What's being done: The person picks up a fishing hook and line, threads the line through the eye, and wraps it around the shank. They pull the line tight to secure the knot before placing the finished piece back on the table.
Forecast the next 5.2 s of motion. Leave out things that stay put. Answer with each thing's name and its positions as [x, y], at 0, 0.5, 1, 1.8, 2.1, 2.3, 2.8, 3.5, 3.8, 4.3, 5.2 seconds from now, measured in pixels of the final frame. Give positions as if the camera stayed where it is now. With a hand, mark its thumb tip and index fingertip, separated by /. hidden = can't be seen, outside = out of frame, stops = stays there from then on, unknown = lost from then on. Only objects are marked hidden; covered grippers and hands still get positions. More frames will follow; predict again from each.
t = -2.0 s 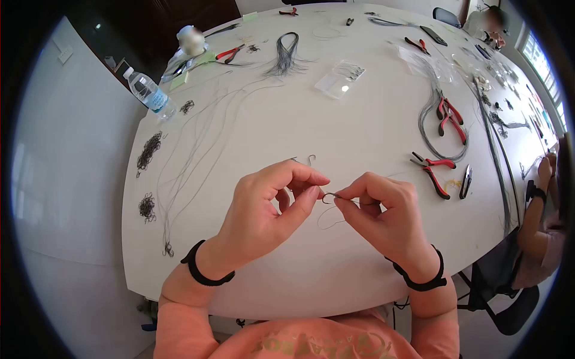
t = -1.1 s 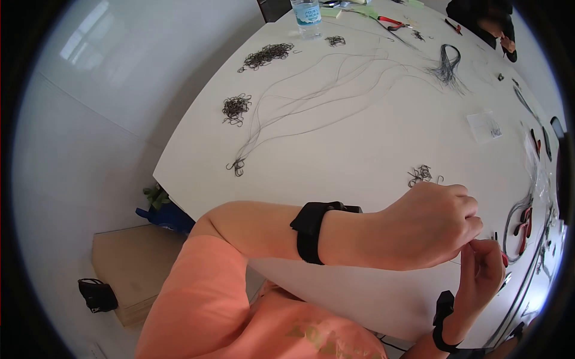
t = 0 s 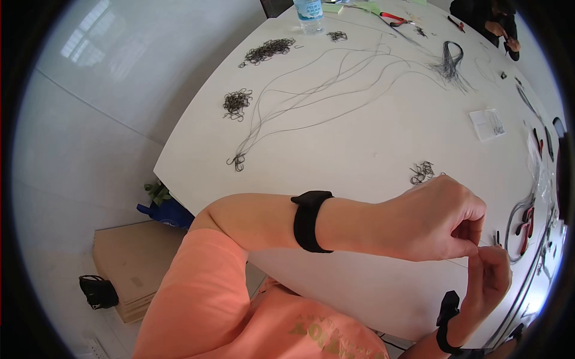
small dark fishing hook: hidden hidden [283, 222] [229, 161] [227, 163] [235, 160] hidden hidden hidden hidden hidden
thin gray fishing line: [456, 263] [459, 273] [364, 281] [311, 122] [314, 122] [316, 123] [356, 120] [393, 128] stops
left hand: [465, 254]/[459, 246] [461, 258]/[457, 255] [275, 223]/[273, 222] [225, 158]/[224, 160] [220, 164]/[218, 162] [228, 163]/[222, 161] [269, 164]/[262, 161] [315, 192]/[315, 178] [310, 195]/[313, 183] [386, 233]/[394, 215] [420, 245]/[418, 236]
right hand: [476, 253]/[479, 259] [472, 261]/[477, 269] [458, 330]/[459, 327] [468, 103]/[468, 62] [448, 244]/[449, 213] [462, 288]/[471, 258] [510, 278]/[516, 268] [513, 234]/[512, 233] [513, 235]/[512, 234] [512, 231]/[512, 233] [532, 234]/[533, 237]

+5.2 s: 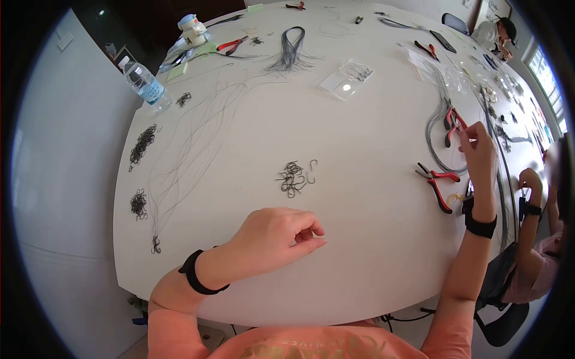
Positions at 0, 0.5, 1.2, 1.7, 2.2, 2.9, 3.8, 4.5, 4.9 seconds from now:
thin gray fishing line: hidden hidden hidden hidden hidden hidden [318, 271] [294, 298] [305, 315]
left hand: [317, 240]/[311, 233] [339, 250]/[351, 251] [328, 273]/[325, 261] [329, 273]/[325, 261] [328, 271]/[325, 260] [329, 274]/[327, 263] [328, 241]/[332, 247] [277, 240]/[274, 244] [329, 256]/[332, 228]
right hand: [464, 134]/[468, 135] [345, 284]/[342, 272] [439, 150]/[441, 150] [447, 149]/[450, 148] [450, 142]/[453, 145] [439, 145]/[440, 146] [334, 316]/[327, 310] [401, 221]/[399, 222] [351, 254]/[353, 253]

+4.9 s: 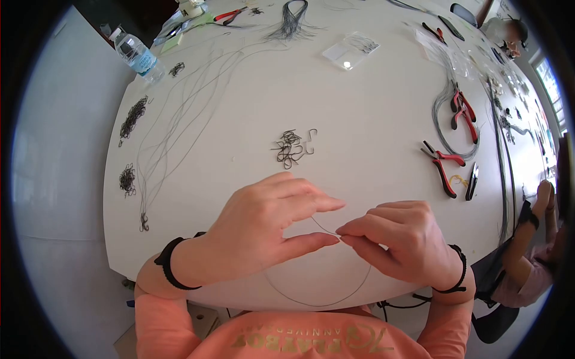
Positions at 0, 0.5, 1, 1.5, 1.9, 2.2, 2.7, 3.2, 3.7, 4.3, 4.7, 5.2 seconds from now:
thin gray fishing line: [301, 302] [278, 301] [276, 298] [290, 306] [292, 305] [294, 306] [287, 304] [266, 301] [275, 303] [283, 304] [286, 302] [280, 304]
small dark fishing hook: [313, 134] [313, 134] [313, 134] [313, 134] [313, 134] [313, 134] [313, 134] [319, 158] [327, 195] [324, 194] [327, 194] [343, 173]
left hand: [329, 235]/[334, 203] [314, 219]/[316, 215] [316, 221]/[321, 201] [326, 225]/[344, 210] [321, 216]/[337, 209] [323, 220]/[338, 213] [301, 195]/[312, 189] [275, 161]/[283, 156] [297, 181]/[305, 175] [303, 191]/[313, 188] [306, 191]/[313, 189] [298, 181]/[304, 177]
right hand: [354, 234]/[357, 233] [379, 206]/[378, 202] [375, 217]/[376, 216] [355, 221]/[359, 223] [361, 215]/[369, 211] [357, 218]/[365, 216] [361, 182]/[371, 177] [318, 134]/[326, 134] [336, 197]/[338, 199] [332, 207]/[340, 200] [334, 211]/[343, 203] [353, 187]/[358, 184]

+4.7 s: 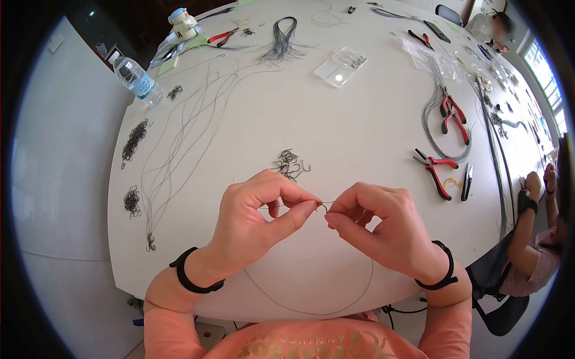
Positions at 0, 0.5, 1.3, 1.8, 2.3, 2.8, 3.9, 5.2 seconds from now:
small dark fishing hook: [324, 207] [337, 188] [323, 210] [330, 212] [330, 217] [326, 213] stops
left hand: [305, 207]/[311, 204] [297, 197]/[302, 194] [306, 204]/[315, 197] [312, 211]/[320, 209] [314, 219]/[318, 216] [310, 211]/[311, 209] [315, 211]/[313, 211] [317, 213]/[315, 213]
right hand: [332, 222]/[340, 215] [348, 200]/[351, 197] [344, 214]/[348, 216] [342, 217]/[351, 218] [340, 219]/[350, 222] [334, 218]/[346, 214] [341, 215]/[352, 218] [335, 218]/[348, 221]

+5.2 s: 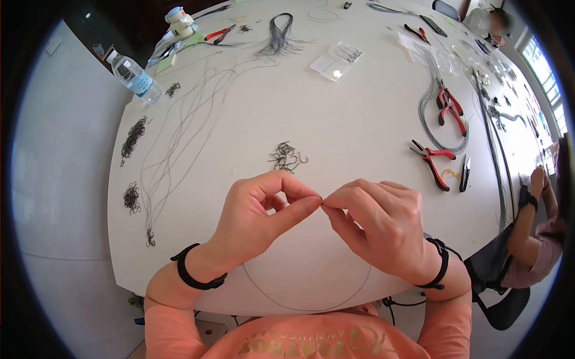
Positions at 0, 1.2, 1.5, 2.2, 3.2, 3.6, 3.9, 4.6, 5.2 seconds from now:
thin gray fishing line: [292, 308] [300, 283] [292, 267] [305, 253] [290, 258] [291, 266] [291, 267] [292, 267] [302, 275]
small dark fishing hook: [322, 202] [306, 187] [299, 182] [306, 188] [307, 188] [306, 191] [297, 195] [306, 186] [303, 186]
left hand: [314, 202]/[312, 201] [296, 185]/[295, 186] [290, 180]/[289, 181] [295, 191]/[294, 186] [296, 189]/[297, 185] [294, 189]/[300, 187] [283, 175]/[299, 186] [291, 185]/[303, 185] [290, 183]/[295, 179]
right hand: [332, 207]/[344, 208] [380, 192]/[390, 188] [338, 177]/[340, 164] [333, 184]/[337, 173] [331, 196]/[328, 186] [335, 200]/[334, 191] [332, 197]/[336, 188] [340, 199]/[338, 192] [313, 209]/[326, 188]

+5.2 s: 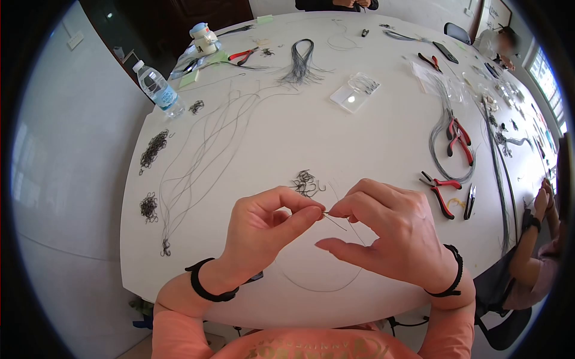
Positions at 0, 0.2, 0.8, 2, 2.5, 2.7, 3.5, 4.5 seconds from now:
left hand: [313, 211]/[318, 207] [312, 214]/[319, 210] [316, 216]/[320, 210] [315, 212]/[317, 210] [314, 208]/[316, 207] [315, 212]/[314, 211] [315, 222]/[319, 218] [312, 218]/[314, 218]
right hand: [332, 235]/[345, 218] [337, 223]/[349, 219] [339, 221]/[348, 217] [342, 218]/[348, 215] [358, 201]/[356, 193] [358, 206]/[361, 197] [356, 223]/[360, 218] [342, 229]/[347, 212]

